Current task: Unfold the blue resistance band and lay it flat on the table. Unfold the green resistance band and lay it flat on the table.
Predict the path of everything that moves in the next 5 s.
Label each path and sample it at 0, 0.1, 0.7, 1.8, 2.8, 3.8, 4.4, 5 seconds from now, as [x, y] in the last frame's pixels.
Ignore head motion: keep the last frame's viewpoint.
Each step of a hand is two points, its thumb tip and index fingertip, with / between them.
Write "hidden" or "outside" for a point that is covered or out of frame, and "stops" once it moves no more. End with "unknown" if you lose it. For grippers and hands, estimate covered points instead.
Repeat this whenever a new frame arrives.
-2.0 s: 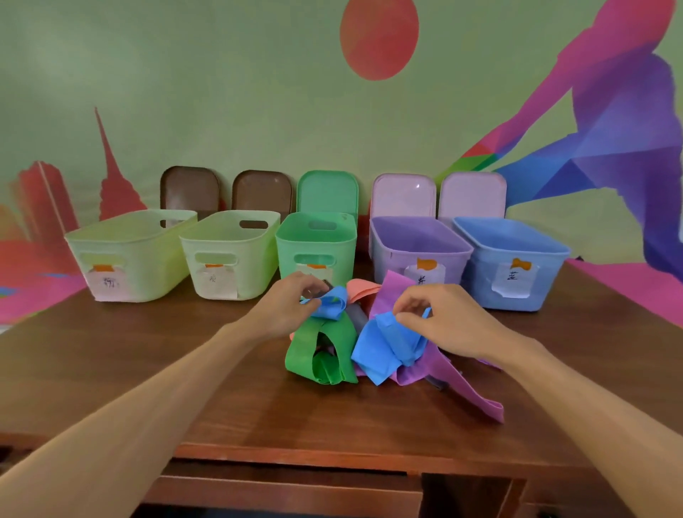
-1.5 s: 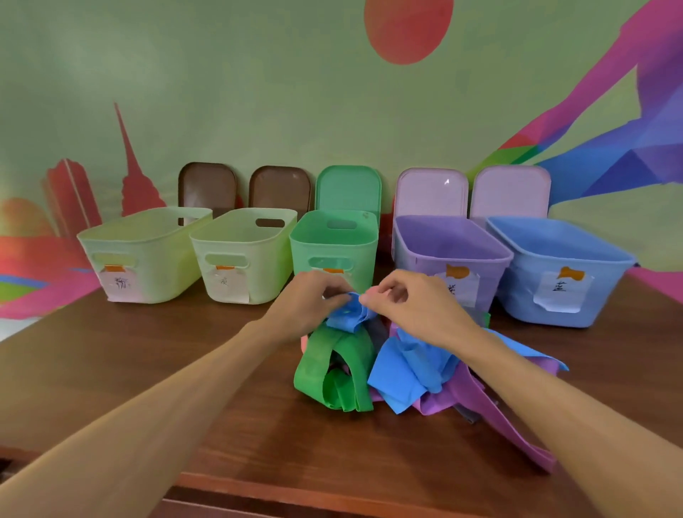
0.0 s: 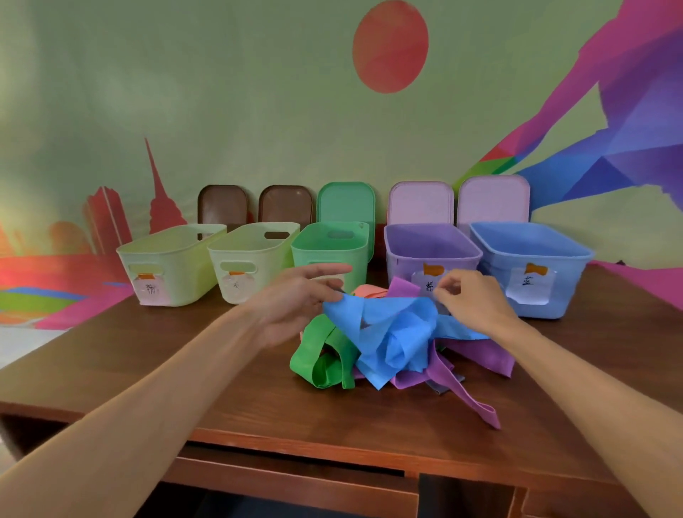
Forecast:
blue resistance band: [368, 317] [362, 319] [393, 308] [236, 348] [234, 381] stops
green resistance band: [316, 342] [316, 342] [316, 342] [316, 342] [316, 342] [316, 342] [325, 335] [325, 310]
left hand: [339, 301]/[356, 274] [349, 289]/[360, 266] [384, 228]/[374, 217] [229, 356]/[231, 370] [240, 382]/[221, 365] [305, 333]/[300, 328] [314, 346]/[309, 325] [313, 346]/[312, 331]
right hand: [440, 290]/[438, 297] [427, 275]/[422, 277] [397, 197]/[393, 199] [313, 236]/[308, 236] [276, 303]/[284, 302] [378, 299]/[372, 299] [340, 306]/[349, 306] [349, 256]/[347, 251]

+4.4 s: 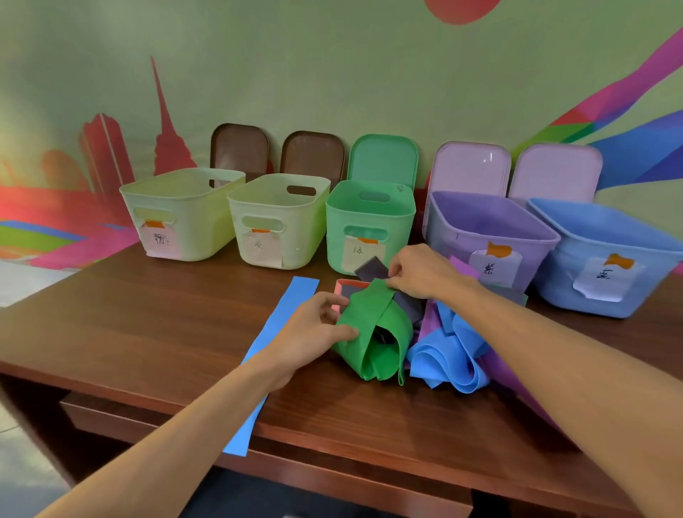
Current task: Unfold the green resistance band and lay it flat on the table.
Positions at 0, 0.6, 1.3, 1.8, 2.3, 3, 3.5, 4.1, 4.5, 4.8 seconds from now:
green resistance band: [368, 315] [378, 288] [385, 249] [253, 285] [222, 336] [219, 347] [213, 351] stops
green resistance band: [382, 360] [382, 360] [382, 360] [382, 360] [382, 360] [382, 360] [382, 360] [390, 365] [389, 338] [380, 300]
left hand: [359, 328]/[351, 301] [361, 330]/[358, 311] [376, 261]/[374, 271] [228, 294]/[238, 312] [204, 350]/[208, 349] [206, 358]/[200, 338] [313, 369]/[323, 357] [379, 360]/[379, 353] [385, 368]/[377, 341] [361, 345]/[360, 330]
right hand: [383, 281]/[391, 282] [407, 225]/[404, 219] [480, 193]/[477, 187] [353, 212]/[357, 204] [282, 254]/[285, 250] [263, 268]/[277, 271] [340, 283]/[343, 285] [414, 368]/[423, 366] [432, 313]/[430, 314] [416, 247]/[423, 246]

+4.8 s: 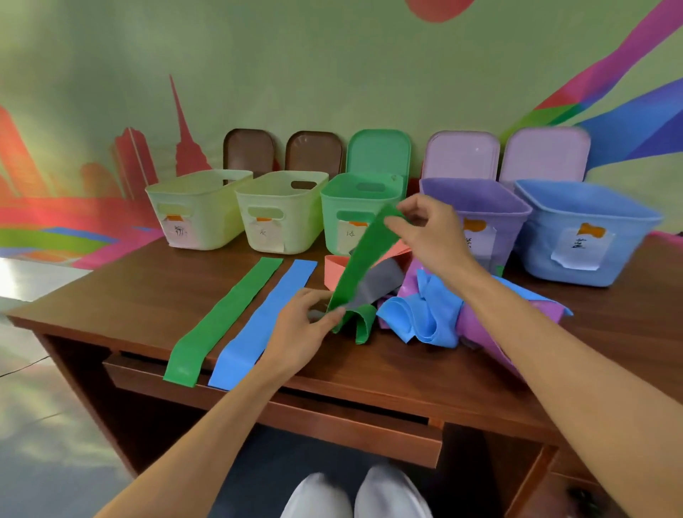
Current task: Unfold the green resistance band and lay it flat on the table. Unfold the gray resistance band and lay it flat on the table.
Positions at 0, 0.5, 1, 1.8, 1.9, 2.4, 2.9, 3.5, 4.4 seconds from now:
green resistance band: [359, 267] [365, 248] [383, 242] [277, 279] [258, 290] [207, 301] [201, 306] [163, 310] [247, 302]
left hand: [342, 305]/[344, 294] [350, 297]/[352, 290] [349, 268]/[356, 270] [235, 302]/[236, 318] [225, 314]/[226, 328] [191, 328]/[193, 332] [199, 334]/[196, 332] [204, 331]/[198, 314] [334, 289]/[336, 282]
right hand: [385, 218]/[389, 216] [390, 156]/[394, 152] [443, 161]/[440, 155] [386, 204]/[391, 195] [365, 210]/[372, 200] [286, 243]/[294, 233] [266, 258]/[274, 254] [284, 250]/[287, 247] [404, 264]/[395, 260]

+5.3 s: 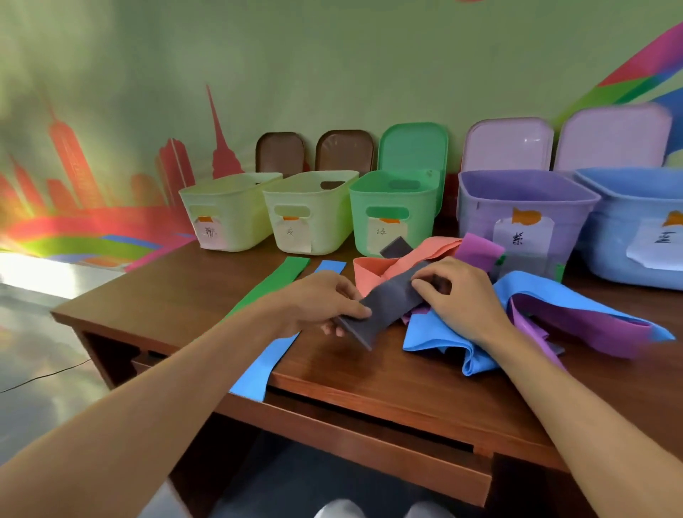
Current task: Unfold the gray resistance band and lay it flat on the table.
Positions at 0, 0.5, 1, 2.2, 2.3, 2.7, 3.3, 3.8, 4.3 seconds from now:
gray resistance band: [390, 300] [395, 285] [431, 214] [473, 143] [462, 146] [391, 172] [260, 261] [208, 287] [209, 306]
left hand: [370, 310]/[361, 309] [393, 256]/[394, 266] [391, 259]/[394, 238] [462, 184]/[477, 195] [450, 177]/[461, 193] [358, 203]/[355, 219] [225, 273]/[236, 285] [194, 302]/[190, 309] [196, 309]/[189, 313]
right hand: [415, 278]/[411, 280] [405, 274]/[403, 266] [454, 161]/[453, 161] [540, 50]/[540, 39] [535, 59]/[533, 51] [489, 120]/[486, 113] [354, 200]/[362, 198] [269, 225]/[280, 223] [264, 256]/[276, 251]

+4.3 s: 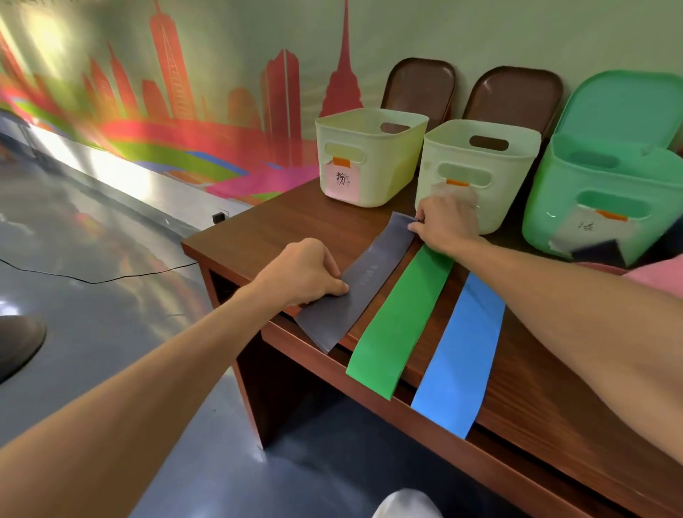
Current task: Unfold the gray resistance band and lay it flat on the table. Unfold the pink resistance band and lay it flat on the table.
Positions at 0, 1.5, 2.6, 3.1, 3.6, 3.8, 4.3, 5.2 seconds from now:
gray resistance band: [362, 280] [433, 308] stops
pink resistance band: [608, 270] [606, 306] outside outside outside [663, 376] [570, 366] [611, 416]
left hand: [349, 282]/[338, 283] [587, 314]/[596, 305] outside outside [654, 329]/[623, 329] [637, 369]/[612, 364] [566, 389]/[546, 362] [635, 369]/[628, 359]
right hand: [407, 222]/[420, 218] [619, 317]/[622, 309] outside outside outside outside [570, 248]/[561, 245] [635, 263]/[614, 260]

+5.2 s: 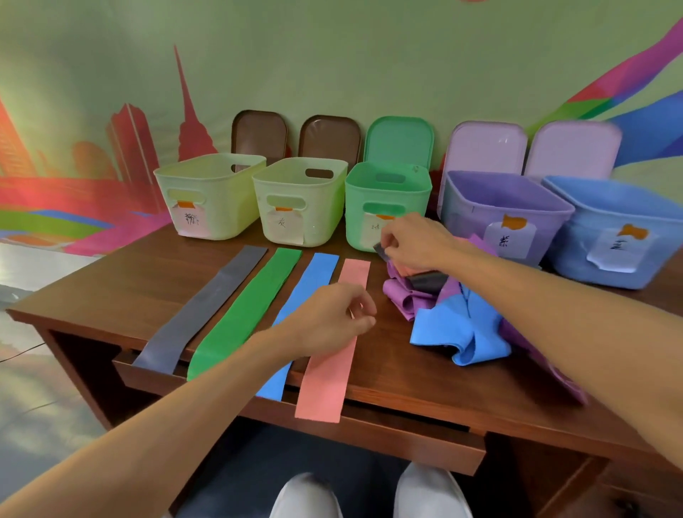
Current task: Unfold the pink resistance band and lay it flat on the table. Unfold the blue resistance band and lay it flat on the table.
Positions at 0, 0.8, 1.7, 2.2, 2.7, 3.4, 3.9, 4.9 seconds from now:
blue resistance band: [474, 328] [474, 328] [488, 248] [517, 238] [488, 218] [403, 245] [323, 285] [300, 321]
left hand: [375, 314]/[376, 309] [418, 312]/[415, 308] [485, 232]/[472, 240] [521, 278]/[509, 281] [475, 233]/[476, 236] [404, 241]/[381, 270] [303, 302]/[306, 307] [294, 322]/[284, 313]
right hand: [390, 247]/[382, 247] [469, 278]/[458, 280] [514, 184]/[520, 187] [548, 164]/[550, 164] [588, 110]/[589, 110] [514, 162]/[512, 155] [409, 210]/[407, 208] [337, 250]/[333, 251]

